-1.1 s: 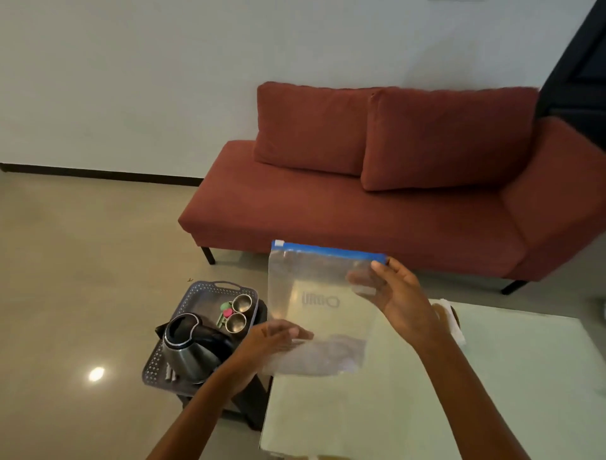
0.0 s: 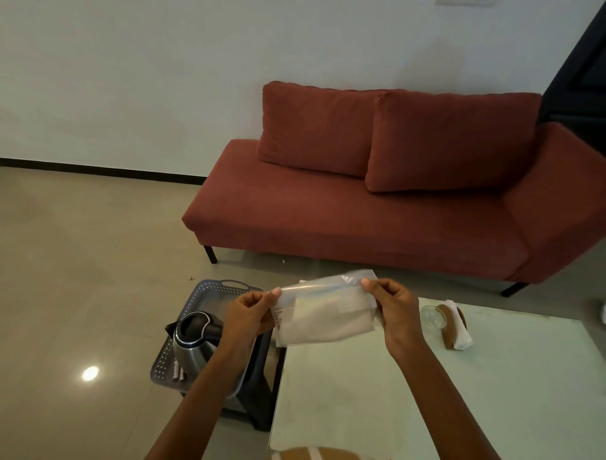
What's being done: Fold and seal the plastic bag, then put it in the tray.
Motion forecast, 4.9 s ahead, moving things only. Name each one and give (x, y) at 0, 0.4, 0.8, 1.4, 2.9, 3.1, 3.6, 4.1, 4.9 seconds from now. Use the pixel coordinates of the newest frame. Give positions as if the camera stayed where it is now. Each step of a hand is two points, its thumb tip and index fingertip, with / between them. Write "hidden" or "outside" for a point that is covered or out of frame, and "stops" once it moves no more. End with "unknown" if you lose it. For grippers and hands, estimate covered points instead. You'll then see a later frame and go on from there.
clear plastic zip bag with blue seal: (325, 308) (329, 308) (332, 304) (337, 295) (347, 346) (336, 333) (241, 284) (207, 269) (208, 299)
left hand: (278, 291)/(277, 300) (271, 279)/(282, 288) (297, 303)/(291, 275) (289, 302)/(291, 283) (358, 332)/(352, 333) (332, 340)/(329, 334) (215, 295)/(218, 289) (182, 277)/(179, 274) (185, 313)/(188, 313)
right hand: (362, 279)/(364, 284) (369, 272)/(369, 277) (363, 284)/(367, 268) (375, 297)/(374, 279) (369, 311)/(369, 300) (358, 303)/(360, 291) (262, 268)/(263, 260) (228, 258)/(230, 254) (223, 280)/(223, 278)

